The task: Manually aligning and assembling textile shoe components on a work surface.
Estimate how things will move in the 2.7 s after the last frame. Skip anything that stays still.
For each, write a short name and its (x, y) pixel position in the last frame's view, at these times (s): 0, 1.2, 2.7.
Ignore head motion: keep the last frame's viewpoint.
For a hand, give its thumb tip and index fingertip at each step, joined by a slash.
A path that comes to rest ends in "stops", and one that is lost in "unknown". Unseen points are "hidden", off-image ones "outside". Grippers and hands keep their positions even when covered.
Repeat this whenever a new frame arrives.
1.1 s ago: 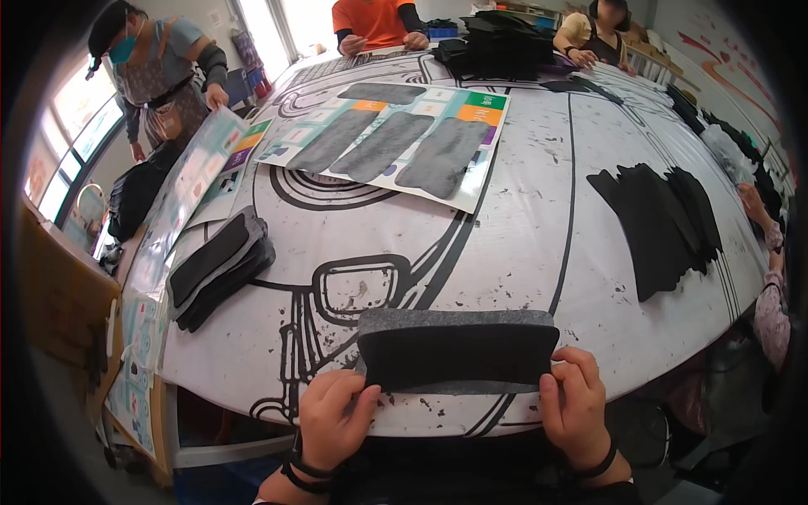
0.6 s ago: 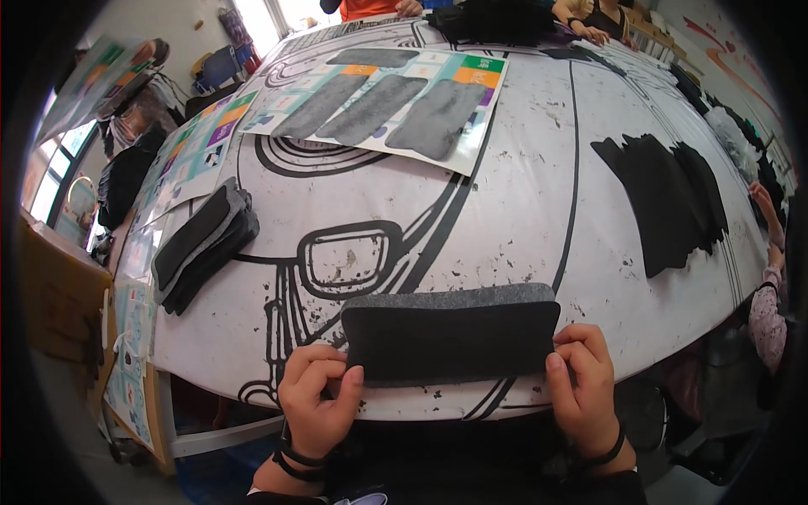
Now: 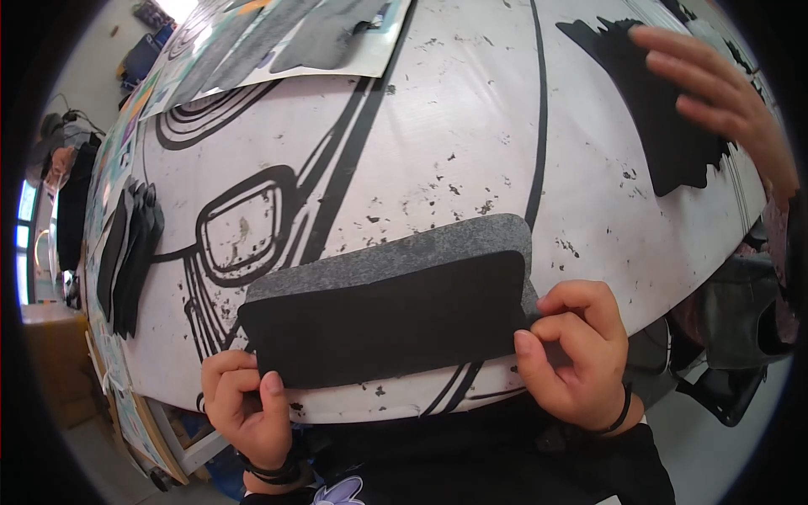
black fabric piece: (389, 322) (404, 310) (389, 317)
left hand: (273, 377)/(261, 389) (305, 359)/(288, 370) (303, 371)/(288, 383)

